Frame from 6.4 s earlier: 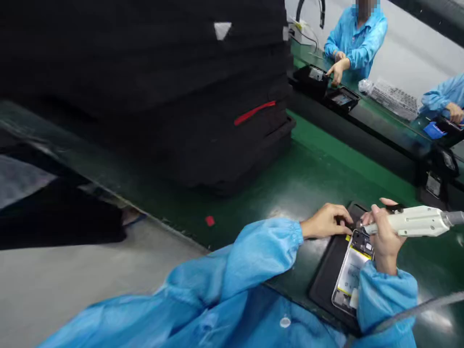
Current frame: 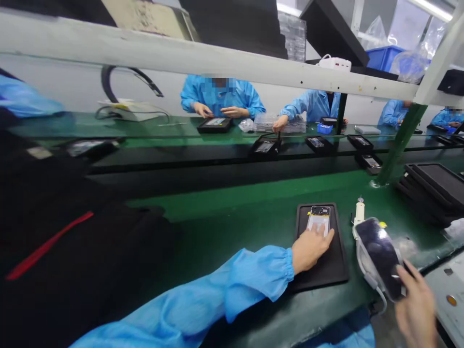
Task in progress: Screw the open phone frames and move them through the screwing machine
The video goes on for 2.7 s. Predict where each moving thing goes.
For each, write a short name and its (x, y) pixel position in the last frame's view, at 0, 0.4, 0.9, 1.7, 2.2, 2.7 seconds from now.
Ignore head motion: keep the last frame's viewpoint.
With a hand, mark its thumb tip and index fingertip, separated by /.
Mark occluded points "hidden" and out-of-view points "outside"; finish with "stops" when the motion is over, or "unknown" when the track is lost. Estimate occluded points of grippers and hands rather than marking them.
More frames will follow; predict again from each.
open phone frame with white battery: (318, 222) (296, 205) (390, 257) (452, 271) outside outside
left hand: (313, 251)/(332, 230) (292, 209)/(291, 198) (367, 280)/(385, 266) (445, 291)/(444, 291) (406, 287)/(406, 259) (321, 215)/(318, 210)

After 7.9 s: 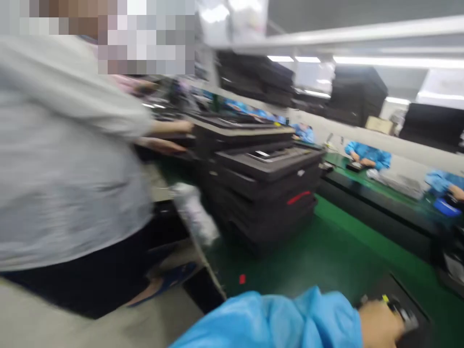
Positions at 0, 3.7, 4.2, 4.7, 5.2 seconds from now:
open phone frame with white battery: (400, 312) hidden hidden hidden (395, 345)

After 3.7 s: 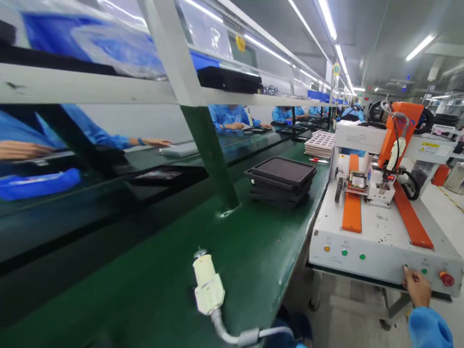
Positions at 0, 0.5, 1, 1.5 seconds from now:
right hand: (403, 267)/(406, 275) (405, 266)/(403, 275) outside outside

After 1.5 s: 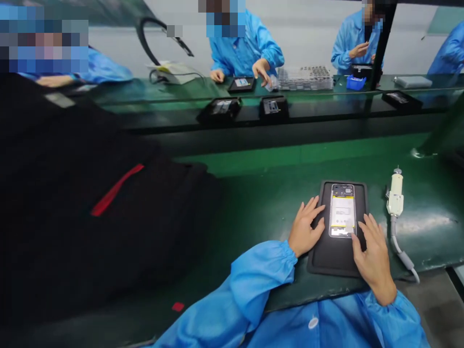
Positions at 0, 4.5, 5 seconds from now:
right hand: (357, 235)/(356, 223) outside unknown

